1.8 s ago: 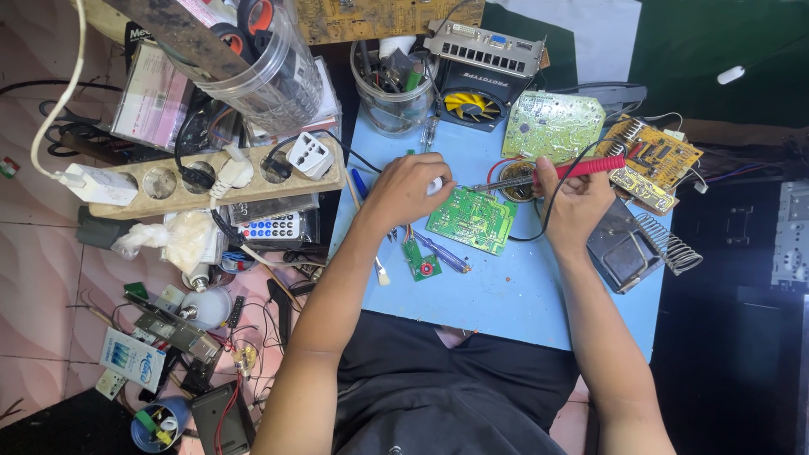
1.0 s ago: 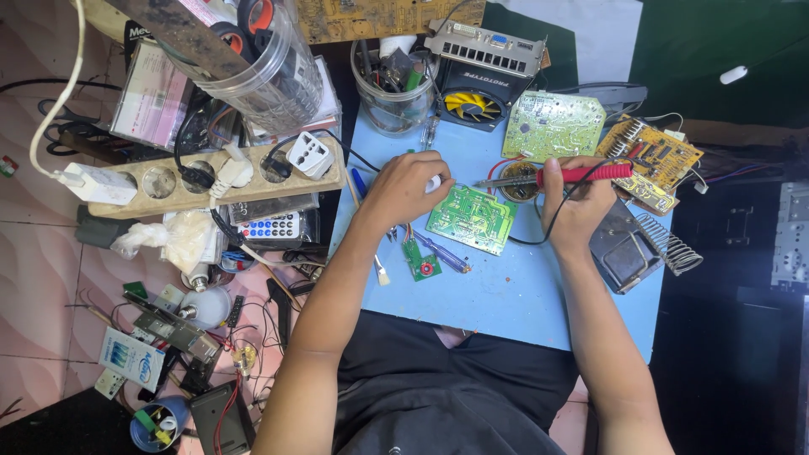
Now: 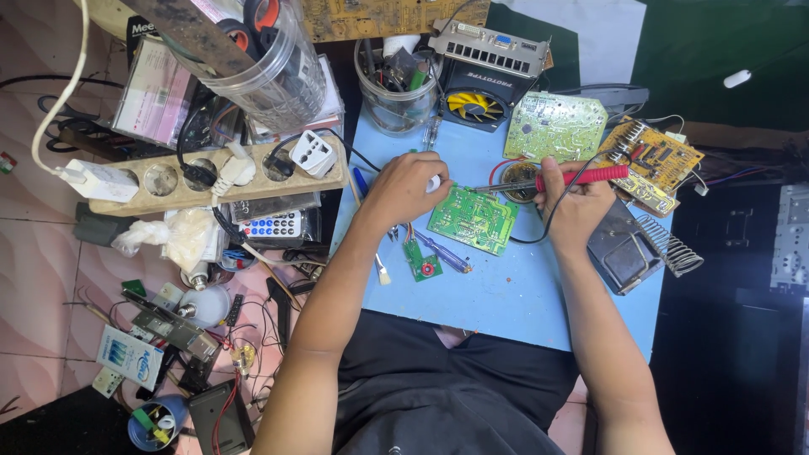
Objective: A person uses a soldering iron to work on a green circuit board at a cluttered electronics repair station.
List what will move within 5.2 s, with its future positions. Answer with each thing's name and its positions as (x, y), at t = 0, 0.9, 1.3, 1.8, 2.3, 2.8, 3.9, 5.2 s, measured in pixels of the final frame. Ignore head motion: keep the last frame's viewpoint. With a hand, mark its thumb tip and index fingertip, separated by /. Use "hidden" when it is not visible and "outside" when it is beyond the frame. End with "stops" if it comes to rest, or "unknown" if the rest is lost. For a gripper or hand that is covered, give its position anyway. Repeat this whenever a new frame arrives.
right hand: (547, 159)/(549, 170) (554, 155)/(553, 169) (557, 156)/(555, 171) (553, 159)/(552, 172) (564, 160)/(555, 172) (544, 167)/(553, 176) stops

